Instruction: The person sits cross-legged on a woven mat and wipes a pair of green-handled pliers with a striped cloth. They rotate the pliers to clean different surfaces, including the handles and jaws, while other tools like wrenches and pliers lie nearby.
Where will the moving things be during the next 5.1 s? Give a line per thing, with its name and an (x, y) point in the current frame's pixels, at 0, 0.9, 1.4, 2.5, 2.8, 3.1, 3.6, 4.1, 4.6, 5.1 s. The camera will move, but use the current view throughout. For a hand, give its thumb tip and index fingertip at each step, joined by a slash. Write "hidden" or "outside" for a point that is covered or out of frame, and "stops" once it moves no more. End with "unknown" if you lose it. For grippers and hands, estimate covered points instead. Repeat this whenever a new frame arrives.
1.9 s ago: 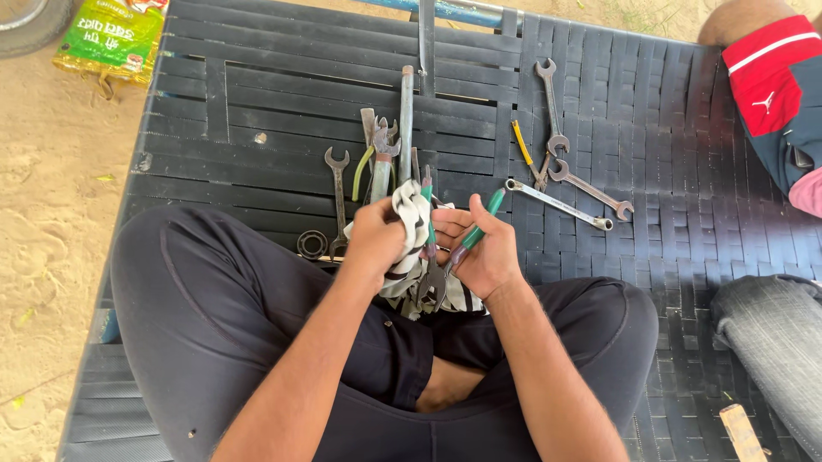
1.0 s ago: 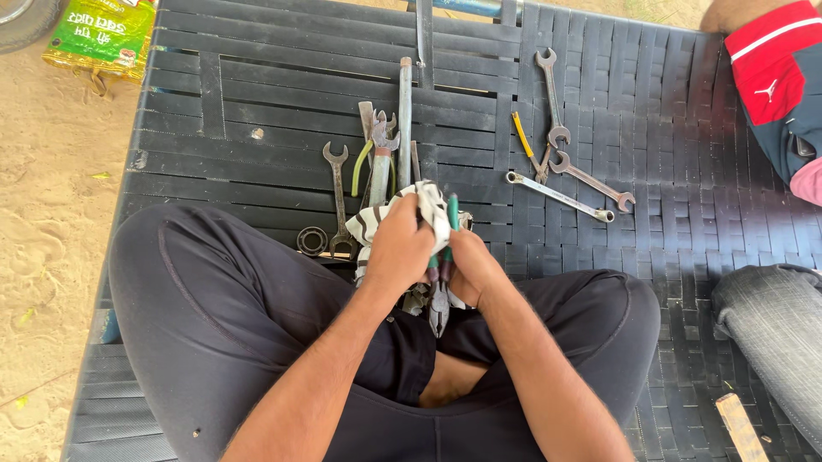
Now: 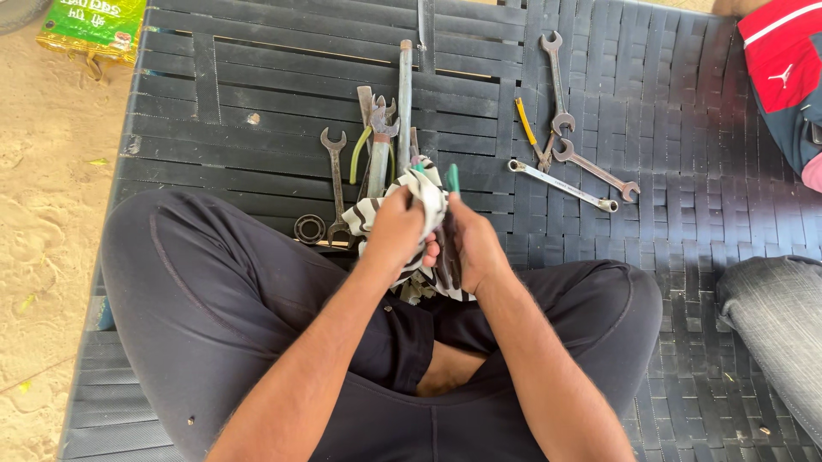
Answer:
green-handled pliers: (444, 231) (429, 232) (431, 238) (408, 238) (397, 226) (386, 219) (368, 212) (380, 208) (427, 201) (452, 176)
black-and-white striped cloth: (408, 223) (404, 216) (403, 213) (434, 201) (417, 213) (404, 226) (386, 225) (395, 231) (428, 232) (434, 213)
left hand: (429, 190)/(439, 199) (408, 186)/(418, 178) (394, 180)/(415, 186) (358, 163)/(388, 163) (338, 163)/(367, 164) (328, 161)/(352, 159) (315, 170)/(336, 164) (329, 167)/(345, 168) (401, 186)/(397, 168) (374, 174)/(368, 129)
right hand: (454, 195)/(430, 217) (414, 212)/(408, 213) (414, 220)/(408, 214) (469, 178)/(510, 154) (459, 212)/(454, 200) (451, 241)/(432, 225) (424, 255)/(396, 239) (425, 218)/(405, 224) (483, 188)/(455, 186) (514, 172)/(496, 172)

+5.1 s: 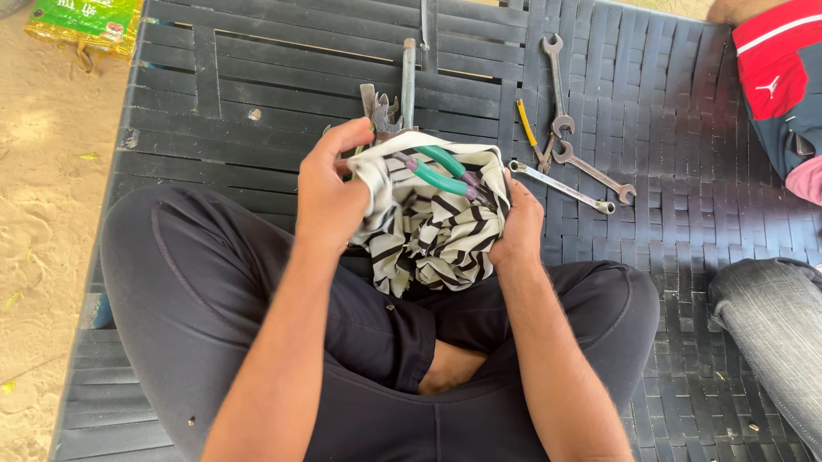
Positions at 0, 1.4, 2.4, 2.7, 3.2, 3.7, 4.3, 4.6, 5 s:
green-handled pliers: (450, 177) (416, 225) (420, 225) (416, 226) (440, 222) (439, 233) (444, 235) (430, 228) (445, 242)
black-and-white striped cloth: (432, 213) (411, 192) (408, 193) (410, 193) (419, 198) (410, 200) stops
left hand: (373, 174)/(367, 129) (428, 219)/(426, 200) (432, 224)/(430, 212) (426, 220)/(426, 218) (448, 225)/(452, 223) (450, 240)/(440, 238) (457, 236)/(452, 233) (442, 240)/(428, 225) (457, 238)/(452, 223)
right hand: (510, 173)/(493, 174) (439, 188)/(424, 181) (439, 190)/(430, 193) (438, 201)/(434, 207) (484, 178)/(480, 170) (474, 177)/(460, 182) (474, 180)/(462, 183) (441, 199)/(438, 197) (458, 182)/(449, 181)

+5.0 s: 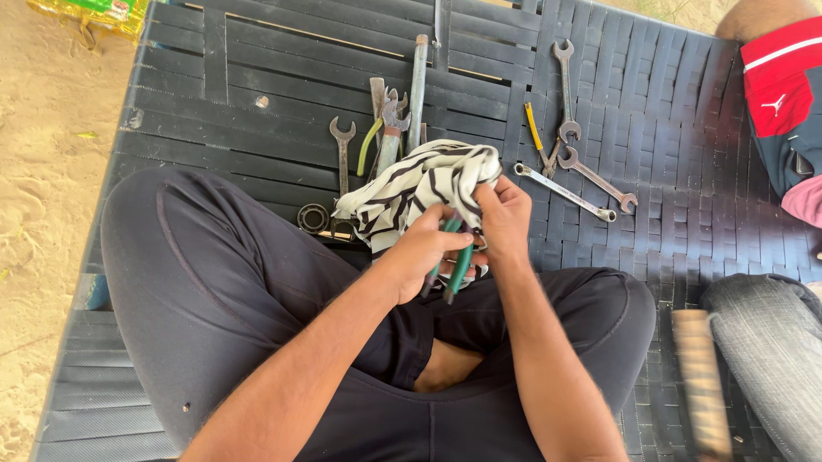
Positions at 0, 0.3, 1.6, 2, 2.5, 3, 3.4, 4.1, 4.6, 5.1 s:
green-handled pliers: (456, 240) hidden (446, 225) (443, 230) (454, 237) (434, 210) (446, 231) (436, 225) (426, 209) (433, 212)
black-and-white striped cloth: (421, 195) (415, 201) (430, 195) (418, 201) (417, 199) (440, 207) (432, 186) (421, 178) stops
left hand: (469, 236)/(464, 221) (442, 252)/(433, 220) (448, 242)/(426, 214) (461, 238)/(443, 226) (477, 244)/(460, 242) (448, 206)/(453, 215) (441, 193)/(457, 218) (415, 188)/(437, 202) (401, 170)/(426, 192) (413, 179)/(443, 210)
right hand: (474, 180)/(464, 179) (453, 183)/(452, 175) (483, 178)/(467, 194) (451, 180)/(442, 181) (486, 168)/(463, 183) (460, 190)/(454, 188) (465, 187)/(467, 190) (442, 191)/(438, 180) (433, 203)/(427, 192) (442, 188)/(439, 195)

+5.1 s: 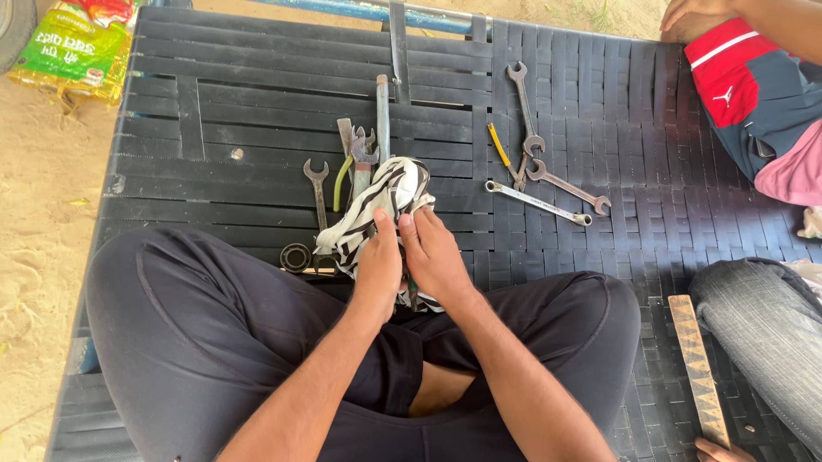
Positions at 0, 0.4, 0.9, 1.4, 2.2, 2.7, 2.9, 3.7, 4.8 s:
green-handled pliers: (402, 241) (401, 253) (400, 268) (397, 264) (398, 261) (396, 255) (395, 250) (385, 218) (363, 206)
black-and-white striped cloth: (383, 208) (383, 211) (382, 211) (384, 214) (381, 205) (377, 200) (376, 201) (407, 224) (388, 235)
left hand: (378, 213)/(414, 238) (381, 215)/(415, 239) (374, 209)/(408, 241) (356, 209)/(398, 228) (361, 205)/(401, 225) (365, 204)/(399, 231) (364, 205)/(401, 219) (366, 208)/(397, 224) (360, 207)/(375, 206)
right hand: (405, 218)/(405, 224) (399, 226)/(400, 229) (399, 236)/(400, 238) (396, 238)/(400, 243) (401, 229)/(393, 224) (398, 220)/(389, 208) (395, 227)/(386, 215) (442, 208)/(418, 202) (392, 247)/(389, 234)

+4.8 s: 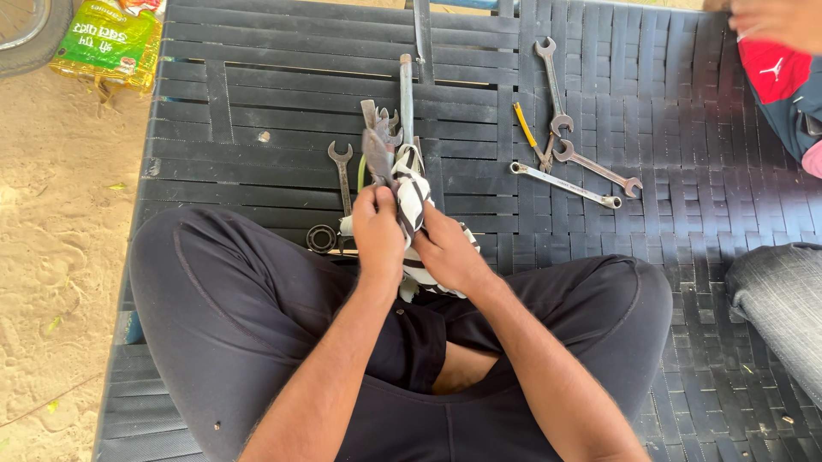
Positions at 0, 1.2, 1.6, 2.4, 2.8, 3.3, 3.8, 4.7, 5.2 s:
green-handled pliers: (385, 186) (374, 185) (406, 189) (391, 212) (393, 205) (418, 209) (385, 184) (386, 186) (413, 196)
black-and-white striped cloth: (411, 216) (418, 223) (430, 222) (423, 240) (422, 239) (431, 222) (416, 234) (418, 234) (428, 236)
left hand: (382, 187)/(397, 186) (356, 176)/(378, 191) (396, 180)/(409, 203) (388, 180)/(400, 198) (412, 187)/(407, 188) (426, 203)/(424, 206) (395, 201)/(401, 190) (391, 191)/(390, 192) (417, 200)/(419, 206)
right hand: (414, 227)/(412, 215) (421, 222)/(409, 210) (438, 209)/(424, 198) (433, 230)/(411, 222) (423, 238)/(410, 226) (440, 214)/(434, 196) (426, 223)/(425, 218) (426, 218)/(418, 210) (433, 216)/(424, 214)

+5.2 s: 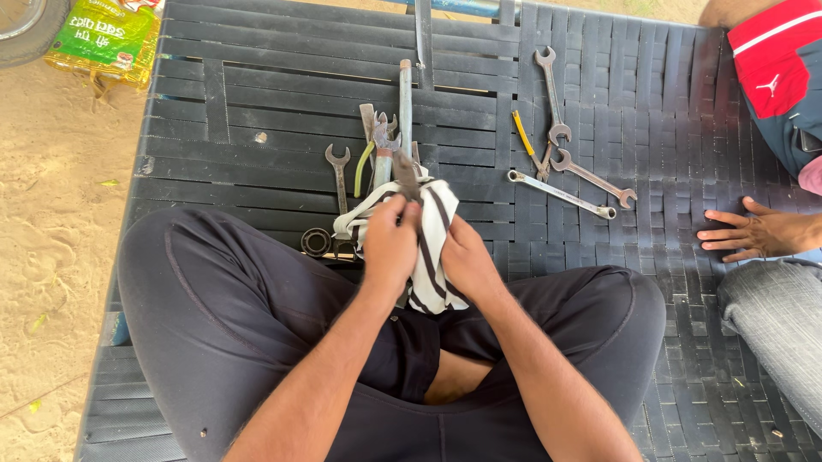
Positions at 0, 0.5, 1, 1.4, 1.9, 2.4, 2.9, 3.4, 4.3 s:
green-handled pliers: (411, 200) (383, 189) (364, 194) (411, 211) (424, 232) (432, 230) (426, 225) (431, 209) (442, 221)
black-and-white striped cloth: (425, 240) (414, 246) (463, 214) (423, 216) (418, 206) (411, 207) (414, 216) (426, 226) (422, 223)
left hand: (415, 204)/(416, 210) (390, 191)/(397, 189) (345, 182)/(361, 167) (421, 205)/(428, 192) (425, 207)/(429, 200) (431, 213)/(435, 206) (427, 213)/(428, 200) (428, 224)/(425, 203) (445, 237)/(445, 214)
right hand: (430, 221)/(422, 218) (417, 238)/(414, 242) (547, 178)/(522, 161) (450, 221)/(434, 185) (434, 211)/(437, 164) (445, 205)/(446, 166) (445, 211)/(448, 172) (474, 206)/(460, 172) (459, 201)/(477, 184)

